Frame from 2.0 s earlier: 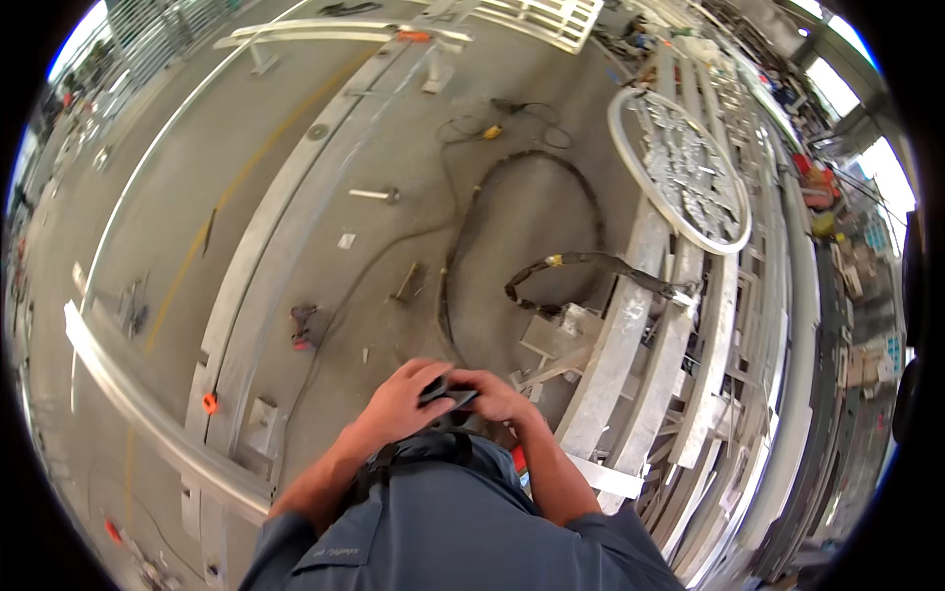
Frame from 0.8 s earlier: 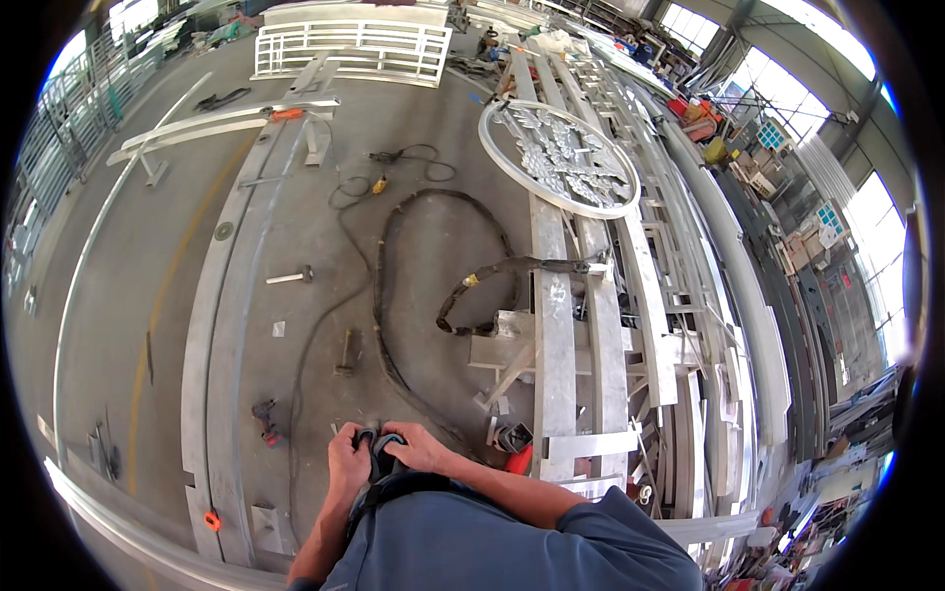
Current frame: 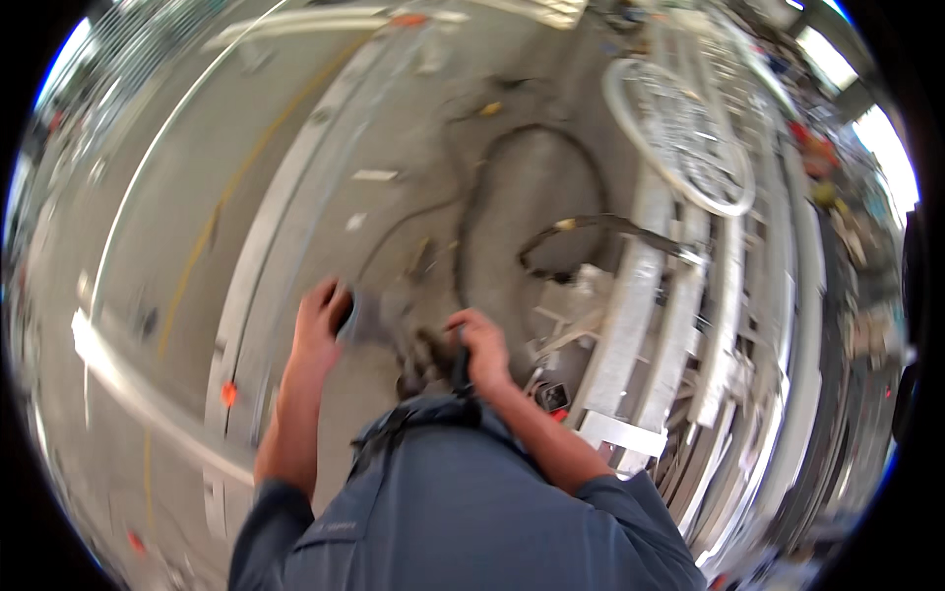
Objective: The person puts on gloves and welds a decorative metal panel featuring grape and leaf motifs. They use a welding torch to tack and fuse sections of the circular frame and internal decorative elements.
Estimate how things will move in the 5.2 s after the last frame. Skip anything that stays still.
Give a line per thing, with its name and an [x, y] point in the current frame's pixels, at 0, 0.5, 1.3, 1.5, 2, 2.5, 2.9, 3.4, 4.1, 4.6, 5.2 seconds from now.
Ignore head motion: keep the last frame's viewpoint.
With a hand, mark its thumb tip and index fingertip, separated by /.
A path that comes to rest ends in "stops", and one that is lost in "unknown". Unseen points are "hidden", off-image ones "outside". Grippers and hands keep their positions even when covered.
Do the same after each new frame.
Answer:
left hand: [339, 299]/[335, 292] [300, 282]/[306, 295] [407, 381]/[397, 361] [410, 387]/[402, 381] [402, 365]/[410, 360] [343, 280]/[359, 272] [376, 246]/[394, 237] [410, 240]/[408, 217] [382, 291]/[388, 296] [403, 344]/[398, 337] [397, 354]/[392, 345]
right hand: [462, 336]/[447, 333] [432, 340]/[435, 343] [406, 341]/[401, 348] [410, 340]/[417, 348] [398, 346]/[416, 347] [360, 345]/[377, 347] [364, 361]/[377, 362] [354, 372]/[373, 374] [412, 316]/[413, 318] [423, 328]/[417, 313] [413, 359]/[397, 352]

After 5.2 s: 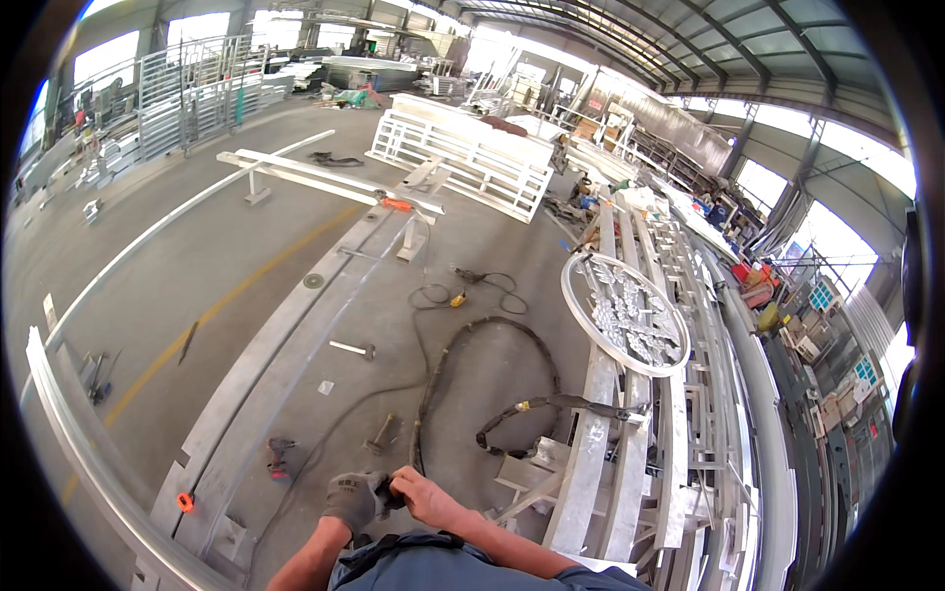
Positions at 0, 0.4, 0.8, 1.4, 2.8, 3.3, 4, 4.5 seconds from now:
left hand: [394, 491]/[387, 484] [377, 490]/[372, 485] [368, 481]/[362, 477] [383, 481]/[380, 479] [408, 496]/[401, 489] [407, 498]/[395, 500] [407, 531]/[391, 531] [395, 531]/[382, 535]
right hand: [407, 497]/[394, 489] [402, 506]/[401, 505] [383, 529]/[383, 521] [388, 485]/[383, 483] [390, 475]/[379, 463] [399, 476]/[392, 465] [374, 482]/[365, 476] [363, 472]/[341, 467]

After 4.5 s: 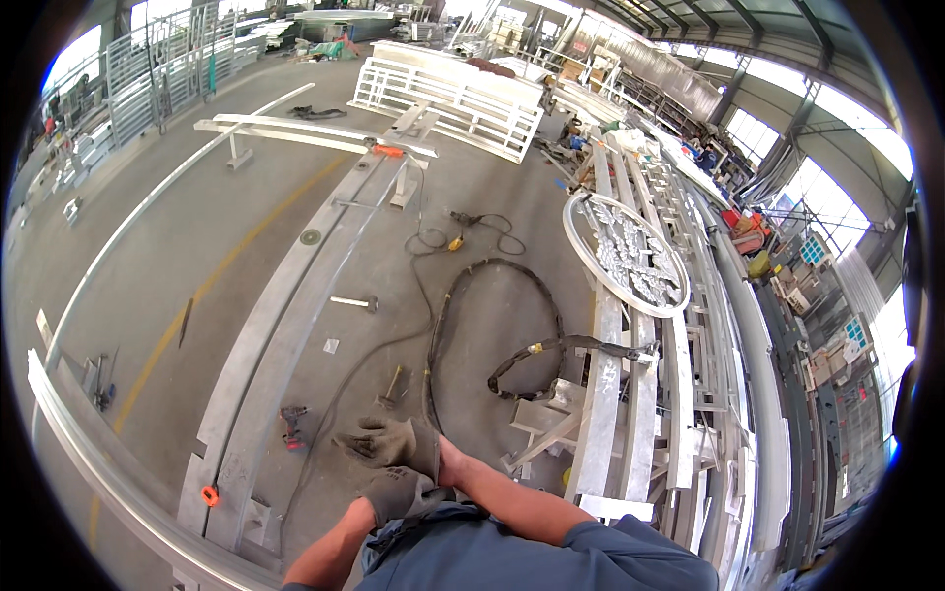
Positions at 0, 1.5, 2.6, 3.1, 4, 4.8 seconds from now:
left hand: [445, 495]/[429, 500] [529, 373]/[518, 376] [515, 278]/[508, 281] [542, 242]/[538, 248] [565, 198]/[556, 205] [574, 207]/[572, 211]
right hand: [404, 436]/[380, 434] [517, 300]/[514, 287] [542, 195]/[519, 194] [574, 225]/[560, 223] [602, 252]/[591, 254] [577, 220]/[569, 227]

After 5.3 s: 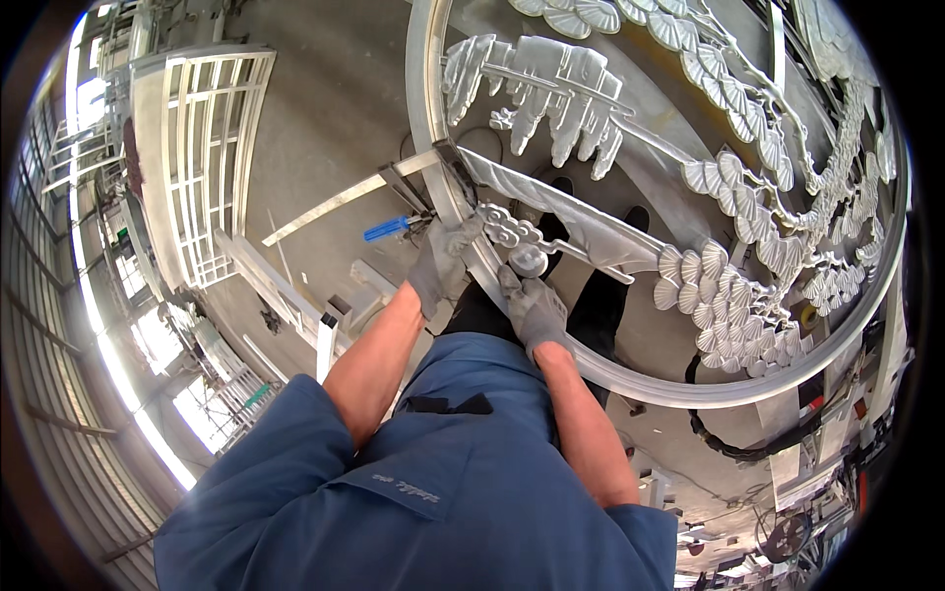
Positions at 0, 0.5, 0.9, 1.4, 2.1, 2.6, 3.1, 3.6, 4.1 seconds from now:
left hand: [484, 216]/[492, 212] [479, 233]/[484, 228] [477, 236]/[482, 224] [480, 232]/[488, 216] [479, 217]/[487, 219] [479, 207]/[480, 218] [487, 222]/[496, 224] [496, 236]/[486, 238] [502, 233]/[497, 239]
right hand: [506, 268]/[517, 290] [504, 273]/[512, 290] [504, 270]/[517, 291] [535, 285]/[532, 291] [550, 298]/[546, 300] [531, 296]/[529, 295] [523, 283]/[525, 297] [519, 277]/[524, 293] [544, 290]/[549, 289]

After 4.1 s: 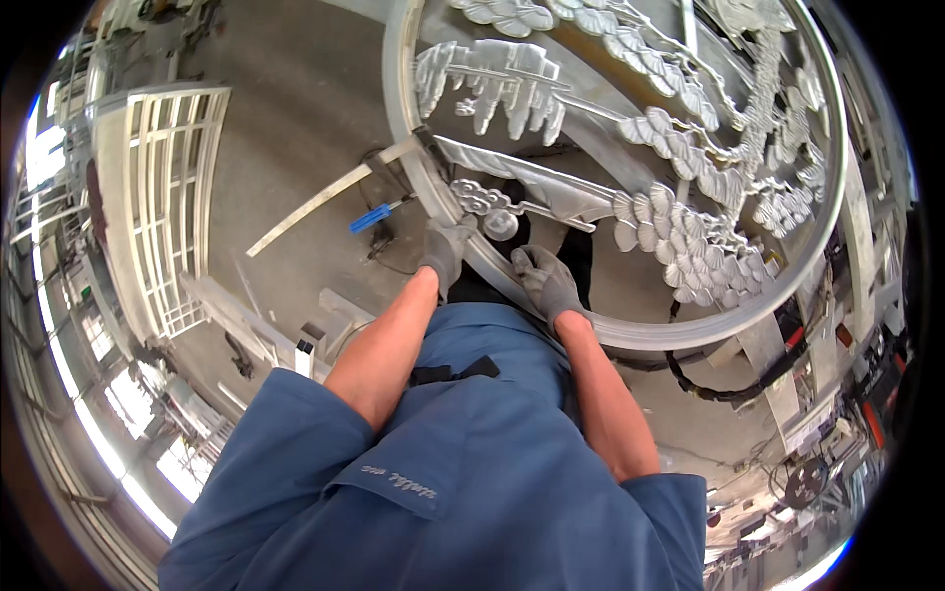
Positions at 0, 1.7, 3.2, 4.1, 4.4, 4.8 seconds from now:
handheld welding torch: hidden [739, 257] [600, 239] [500, 227] [495, 222] [489, 225]
right hand: [513, 258]/[516, 261] [709, 322]/[714, 290] [582, 280]/[580, 286] [499, 262]/[504, 257] [494, 255]/[500, 259] [492, 257]/[497, 258]

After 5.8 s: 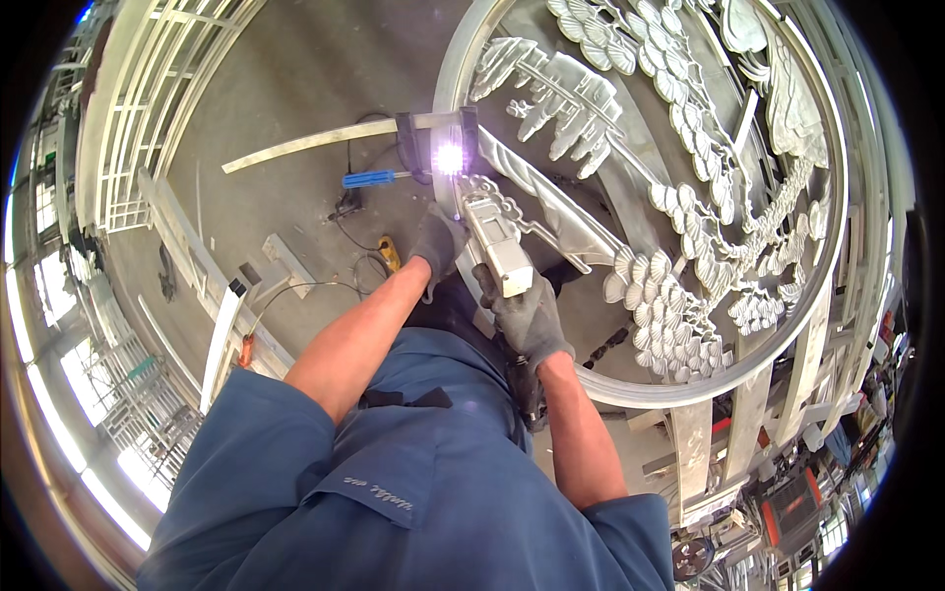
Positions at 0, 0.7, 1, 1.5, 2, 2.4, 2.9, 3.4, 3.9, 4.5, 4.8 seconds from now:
handheld welding torch: [495, 241] [492, 250] [495, 255] [510, 240] [499, 240] [498, 241] [498, 242] [501, 249] [513, 264] [499, 253] [492, 258]
right hand: [483, 276]/[491, 263] [481, 281]/[496, 268] [480, 289]/[495, 275] [494, 273]/[498, 267] [484, 273]/[492, 271] [483, 273]/[493, 263] [483, 271]/[492, 267] [489, 276]/[496, 274] [502, 292]/[506, 286] [485, 282]/[492, 277] [478, 289]/[492, 281]

